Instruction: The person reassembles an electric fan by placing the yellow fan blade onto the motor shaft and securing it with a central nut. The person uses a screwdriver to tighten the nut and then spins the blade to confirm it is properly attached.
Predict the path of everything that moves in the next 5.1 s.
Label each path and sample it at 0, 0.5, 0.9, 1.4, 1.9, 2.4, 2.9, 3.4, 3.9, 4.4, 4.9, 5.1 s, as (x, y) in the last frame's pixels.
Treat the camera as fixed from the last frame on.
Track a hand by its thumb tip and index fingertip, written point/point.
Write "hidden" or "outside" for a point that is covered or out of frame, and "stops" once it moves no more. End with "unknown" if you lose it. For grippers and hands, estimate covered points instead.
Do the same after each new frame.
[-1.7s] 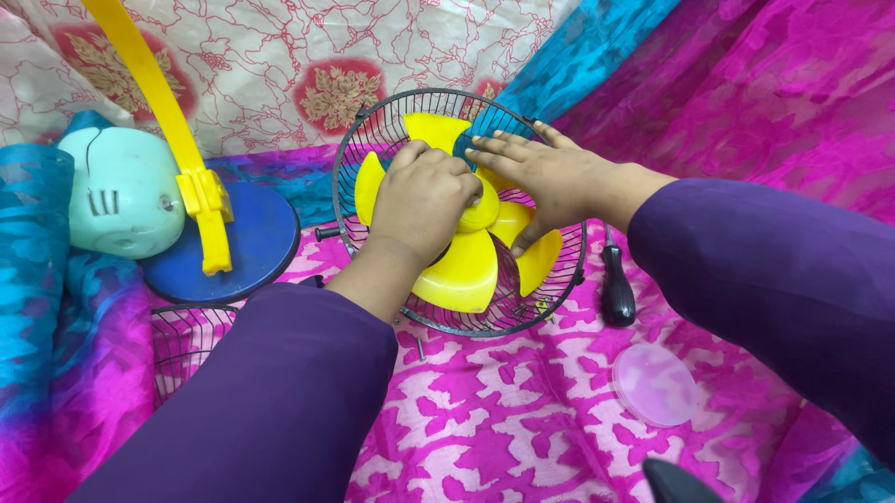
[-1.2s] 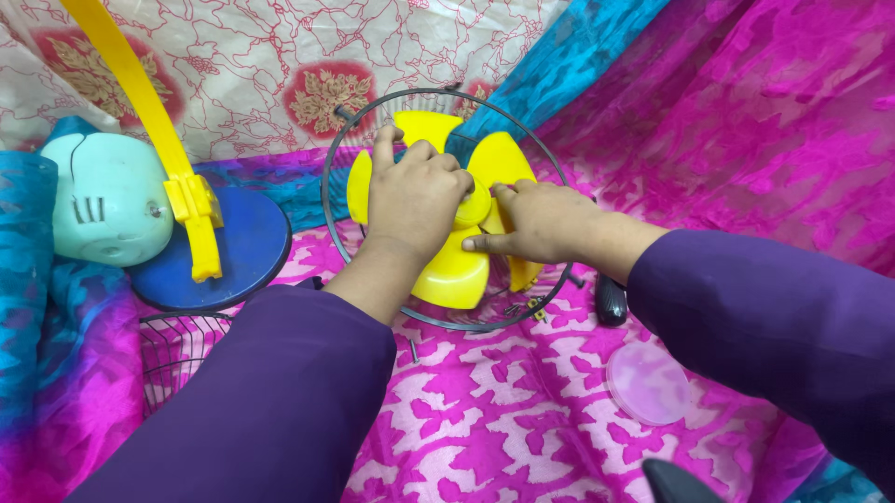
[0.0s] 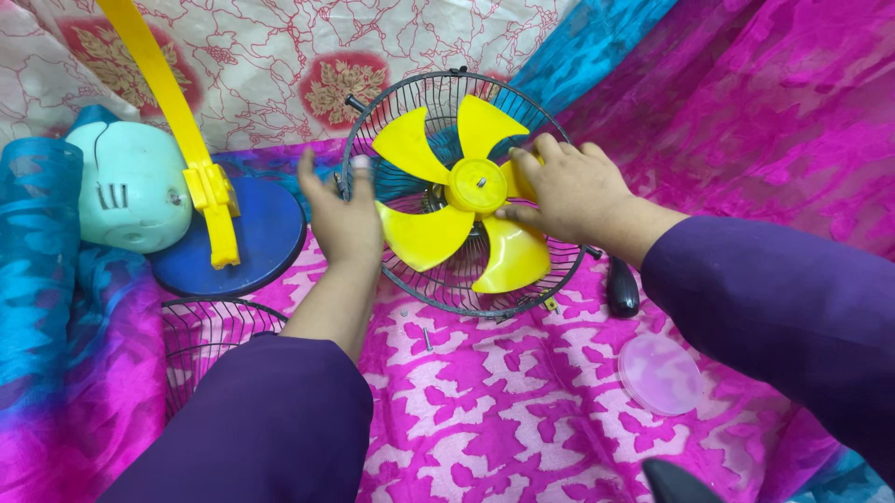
left hand: (379, 162)/(323, 145) (348, 163)/(368, 175) (346, 162)/(363, 177) (344, 165)/(354, 175) (356, 164)/(368, 178) (356, 164)/(362, 174) (349, 167)/(358, 176) (343, 168)/(356, 178) (344, 168)/(357, 180) (349, 168)/(360, 179) stops
right hand: (501, 218)/(520, 150) (460, 225)/(485, 245) (442, 144)/(430, 163) (544, 168)/(547, 162) (457, 262)/(459, 261) (447, 137)/(450, 158) (522, 209)/(533, 208) (419, 213)/(446, 237) (465, 129)/(455, 148) (498, 213)/(523, 208) (396, 214)/(394, 207) (409, 165)/(404, 132)

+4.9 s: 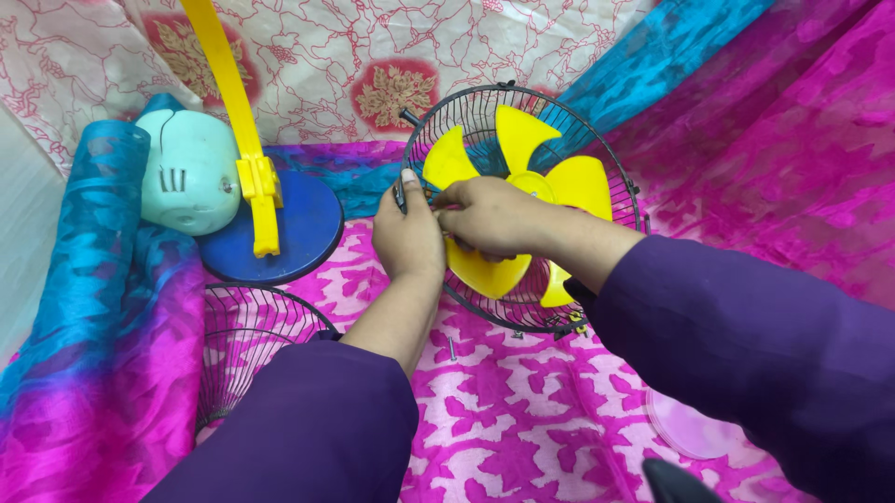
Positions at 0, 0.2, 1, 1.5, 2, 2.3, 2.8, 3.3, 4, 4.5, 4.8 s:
yellow five-blade fan propeller: (527, 200) (523, 205) (533, 198) (528, 205) (528, 205) (528, 203) (527, 201) (528, 198) (536, 222) (538, 214) (539, 211)
right hand: (445, 221)/(442, 214) (461, 173)/(458, 141) (502, 260)/(528, 283) (470, 145)/(483, 171) (559, 183)/(561, 189) (552, 242)/(569, 243) (552, 206)/(534, 234) (546, 209)/(540, 234) (541, 220)/(565, 197) (545, 217)/(556, 210) (548, 209)/(550, 213)

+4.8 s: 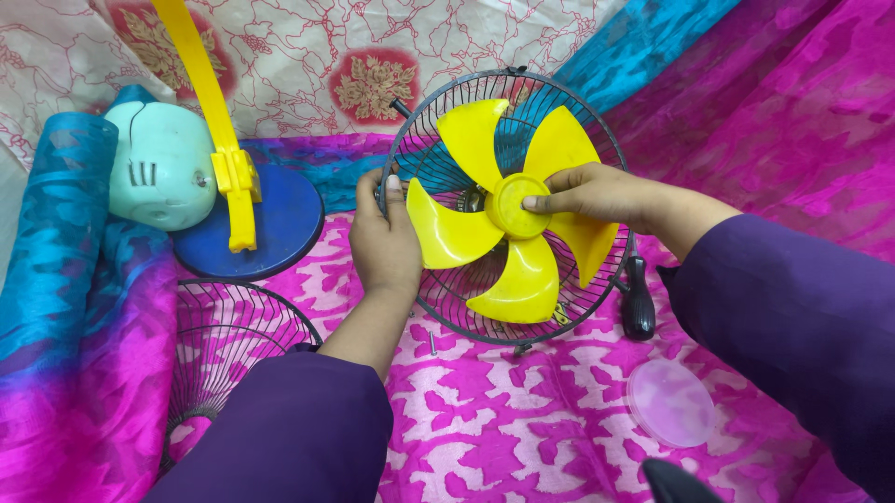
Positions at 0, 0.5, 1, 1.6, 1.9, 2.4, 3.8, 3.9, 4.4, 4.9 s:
yellow five-blade fan propeller: (520, 205) (515, 192) (513, 194) (508, 190) stops
left hand: (392, 181)/(388, 176) (386, 179)/(383, 179) (387, 177)/(383, 176) (385, 178)/(381, 181) (389, 175)/(385, 175) (389, 177)/(384, 179) (406, 207)/(430, 218) (405, 210)/(431, 221) (425, 210)/(384, 168) (518, 274)/(502, 180)
right hand: (528, 203)/(532, 208) (518, 213)/(538, 154) (508, 229)/(519, 164) (501, 223)/(521, 167) (486, 197)/(547, 198) (506, 221)/(489, 164) (577, 170)/(597, 161) (624, 179)/(629, 184) (653, 238)/(591, 257) (644, 250)/(586, 258)

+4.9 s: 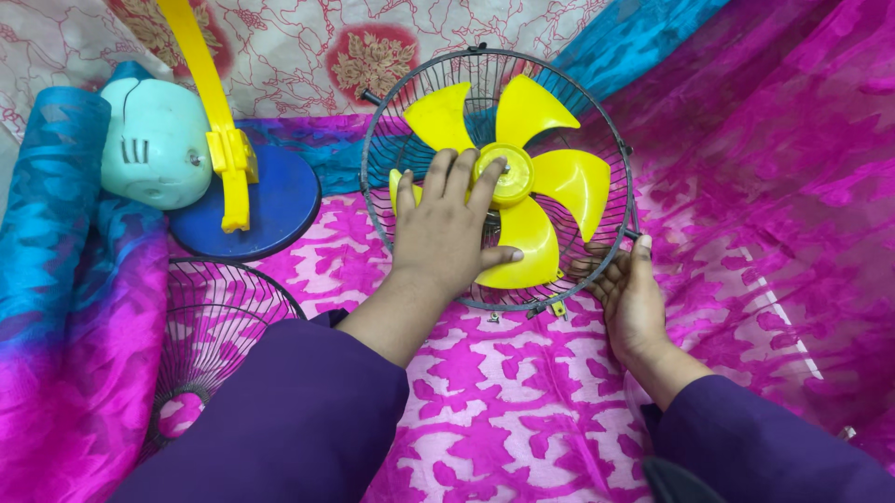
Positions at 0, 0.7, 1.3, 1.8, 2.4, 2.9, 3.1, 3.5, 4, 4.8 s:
left hand: (514, 260)/(500, 160) (513, 212)/(514, 167) (519, 208)/(514, 159) (516, 202)/(510, 157) (519, 207)/(511, 159) stops
right hand: (650, 237)/(588, 244) (651, 242)/(601, 247) (526, 217)/(544, 144) (519, 241)/(538, 157) (575, 197)/(593, 151) (578, 216)/(605, 160) (560, 231)/(602, 164) (564, 248)/(598, 160) stops

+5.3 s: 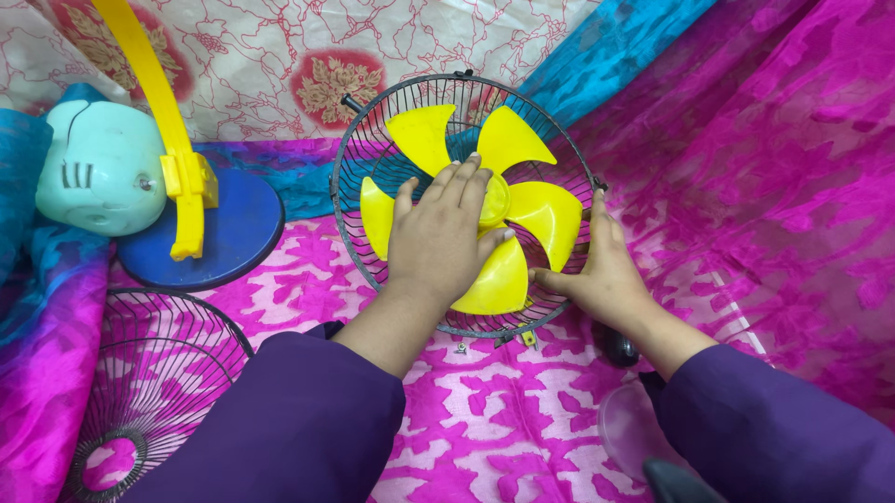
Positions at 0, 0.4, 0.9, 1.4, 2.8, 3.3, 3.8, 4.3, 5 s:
left hand: (508, 233)/(483, 170) (475, 220)/(493, 183) (480, 199)/(481, 158) (342, 138)/(317, 106) (344, 148)/(353, 143) (340, 153)/(348, 146) (342, 150)/(350, 142) (343, 152)/(350, 143) (339, 158)/(349, 149)
right hand: (534, 275)/(608, 186) (540, 287)/(597, 184) (523, 241)/(504, 165) (503, 225)/(493, 184) (438, 172)/(495, 170) (481, 223)/(475, 156) (487, 228)/(506, 171) (445, 186)/(507, 161) (453, 204)/(482, 156)

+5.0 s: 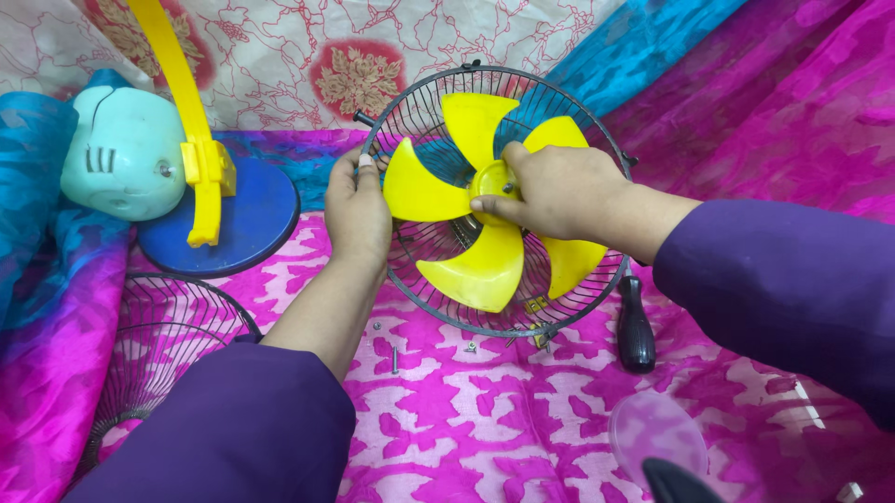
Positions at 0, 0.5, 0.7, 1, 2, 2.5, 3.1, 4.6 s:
black wire rear fan grille with motor: (495, 201) (493, 203) (494, 204) (490, 202) (489, 207) (490, 204) (485, 208) (474, 196)
left hand: (366, 158)/(375, 149) (361, 162)/(368, 156) (363, 167)/(395, 191) (364, 184)/(393, 200) (362, 199)/(405, 205) (368, 195)/(406, 211) (360, 189)/(397, 215) (371, 191)/(399, 208)
right hand: (478, 209)/(509, 162) (499, 238)/(489, 158) (485, 235)/(521, 172) (480, 234)/(505, 164) (490, 228)/(497, 154) (485, 223)/(485, 155) (488, 215)/(487, 158) (495, 219)/(490, 162)

